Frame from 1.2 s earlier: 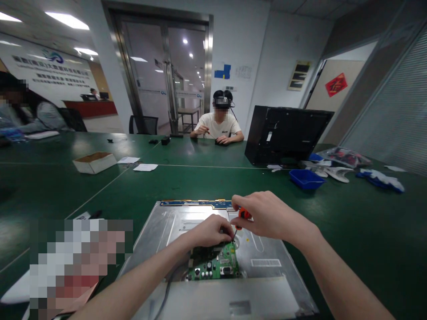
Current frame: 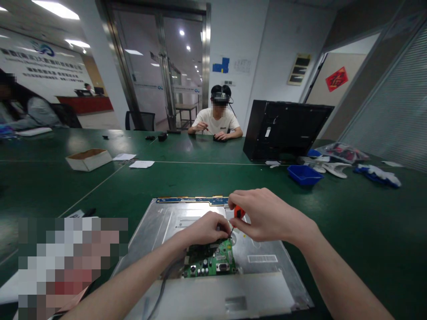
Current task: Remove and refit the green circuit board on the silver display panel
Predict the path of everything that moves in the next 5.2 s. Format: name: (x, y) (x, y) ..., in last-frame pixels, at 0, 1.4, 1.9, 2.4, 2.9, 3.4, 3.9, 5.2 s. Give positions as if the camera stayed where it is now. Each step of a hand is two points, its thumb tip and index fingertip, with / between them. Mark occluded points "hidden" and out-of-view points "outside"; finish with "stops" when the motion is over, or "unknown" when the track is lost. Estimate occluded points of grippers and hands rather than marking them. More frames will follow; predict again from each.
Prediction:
right hand: (235, 218)/(238, 215) (225, 212)/(235, 207) (229, 210)/(239, 207) (230, 214)/(236, 212) stops

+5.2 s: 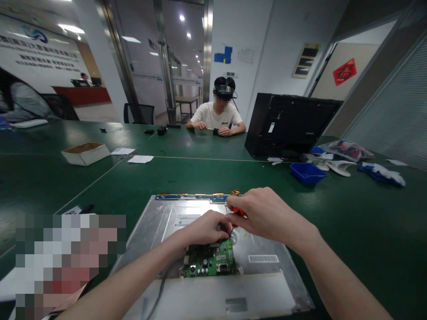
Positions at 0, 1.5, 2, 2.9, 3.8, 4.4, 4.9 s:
right hand: (230, 215)/(237, 214) (238, 221)/(234, 214) (235, 221)/(235, 213) (235, 222)/(236, 214) (233, 217)/(237, 215) (237, 219)/(236, 214) (238, 220)/(236, 215)

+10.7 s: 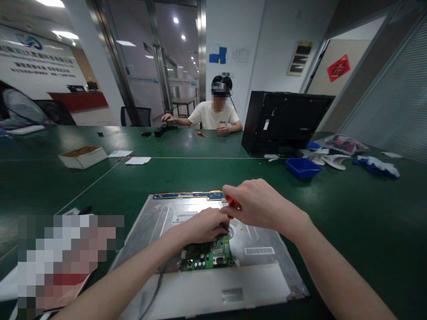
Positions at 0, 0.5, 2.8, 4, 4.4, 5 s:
orange and black screwdriver: (233, 205) (232, 206) hidden hidden hidden (299, 223)

